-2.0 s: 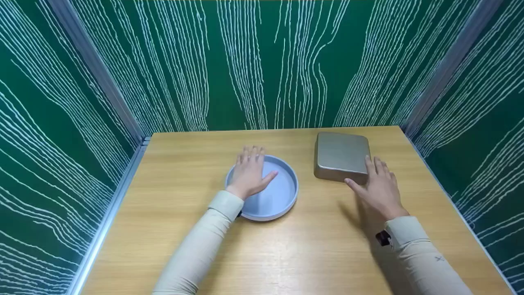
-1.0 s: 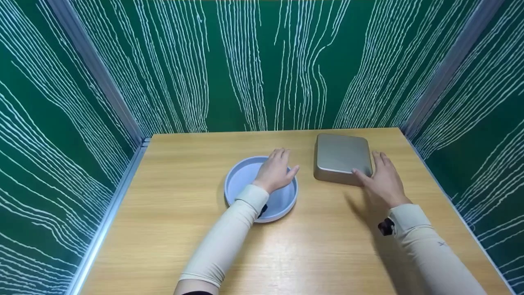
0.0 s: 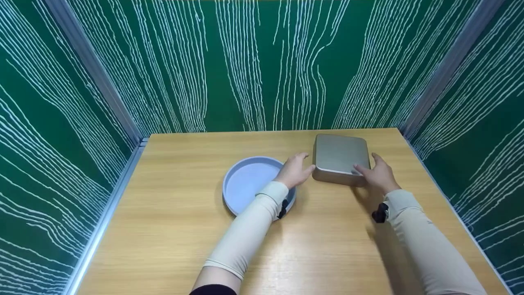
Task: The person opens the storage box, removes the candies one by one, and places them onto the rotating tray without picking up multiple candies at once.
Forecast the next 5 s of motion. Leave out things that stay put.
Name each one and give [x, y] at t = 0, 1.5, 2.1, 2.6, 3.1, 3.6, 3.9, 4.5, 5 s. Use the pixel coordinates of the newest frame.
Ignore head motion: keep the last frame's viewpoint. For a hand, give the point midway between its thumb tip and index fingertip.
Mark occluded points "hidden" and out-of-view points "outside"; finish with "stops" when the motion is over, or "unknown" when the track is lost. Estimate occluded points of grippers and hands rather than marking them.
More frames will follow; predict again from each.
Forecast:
square gold tin box base: [338, 170] [339, 172] [339, 181] [338, 182] [338, 182] [338, 187] [338, 192] [336, 202] [334, 208]
square gold tin lid: [342, 155] [342, 157] [342, 165] [342, 166] [341, 166] [341, 170] [341, 175] [339, 186] [337, 191]
left hand: [321, 158] [333, 171] [332, 185] [330, 175] [331, 179] [331, 183] [333, 192] [329, 201] [326, 207]
right hand: [376, 157] [375, 163] [376, 171] [378, 168] [377, 165] [377, 169] [377, 174] [374, 184] [371, 189]

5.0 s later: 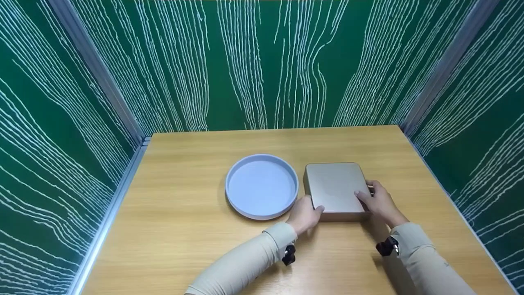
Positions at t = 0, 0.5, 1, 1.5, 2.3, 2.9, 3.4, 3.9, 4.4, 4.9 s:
right hand: [372, 185] [372, 181] [366, 161] [358, 157] [353, 160] [353, 159] [354, 159] [355, 160] [359, 166] [361, 166]

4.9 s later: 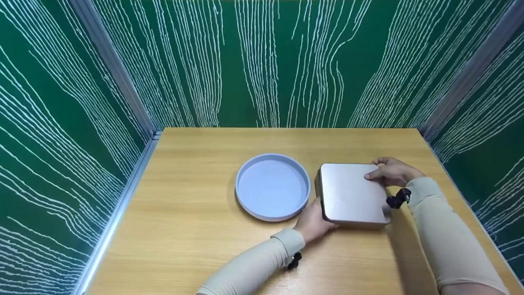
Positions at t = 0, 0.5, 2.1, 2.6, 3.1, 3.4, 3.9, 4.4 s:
square gold tin box base: [350, 210] [350, 210] [351, 199] [352, 199] [353, 199] [350, 198] [347, 198] [345, 198]
square gold tin lid: [354, 193] [355, 192] hidden hidden [405, 167] [401, 170] [394, 175] [392, 178]

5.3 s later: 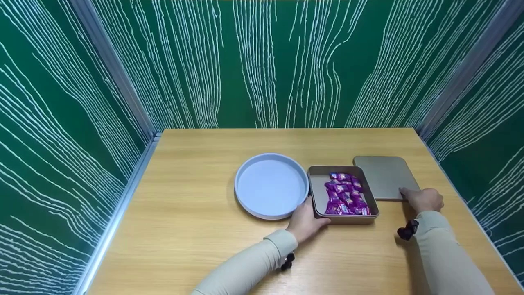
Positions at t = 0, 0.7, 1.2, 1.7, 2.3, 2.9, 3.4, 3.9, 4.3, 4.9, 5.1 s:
purple wrapped candy: hidden hidden hidden hidden hidden hidden [342, 200] [341, 194] [339, 185] [308, 178] [297, 182]
left hand: [334, 206] [326, 205] [304, 191] [267, 174] [248, 170] [246, 171] [249, 177] stops
right hand: [423, 191] [418, 171] [394, 162] [374, 175] [360, 194] [354, 199] [353, 199] [352, 192] [347, 184] [318, 180] [308, 182]

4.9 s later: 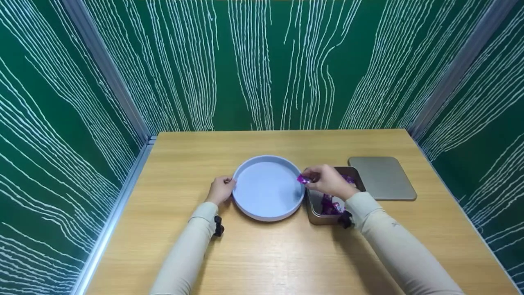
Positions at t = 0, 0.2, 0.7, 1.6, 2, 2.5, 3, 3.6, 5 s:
purple wrapped candy: [304, 179] [293, 183] [275, 193] [270, 198] stops
purple wrapped candy: hidden hidden hidden hidden hidden hidden [327, 209] [327, 208] [324, 198]
right hand: [314, 181] [304, 183] [287, 194] [281, 198] [297, 188] [320, 188] [336, 201] [337, 208] [338, 199]

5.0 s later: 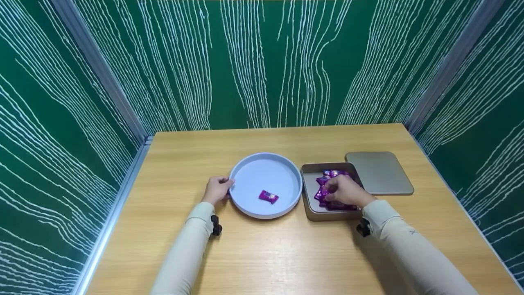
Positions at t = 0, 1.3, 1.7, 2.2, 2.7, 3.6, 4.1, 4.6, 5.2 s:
purple wrapped candy: [322, 194] [289, 184] [281, 186] [275, 191] [273, 195] stops
right hand: [335, 194] [299, 181] [291, 183] [285, 188] [282, 191] [302, 176] [323, 176] [330, 186] [331, 193]

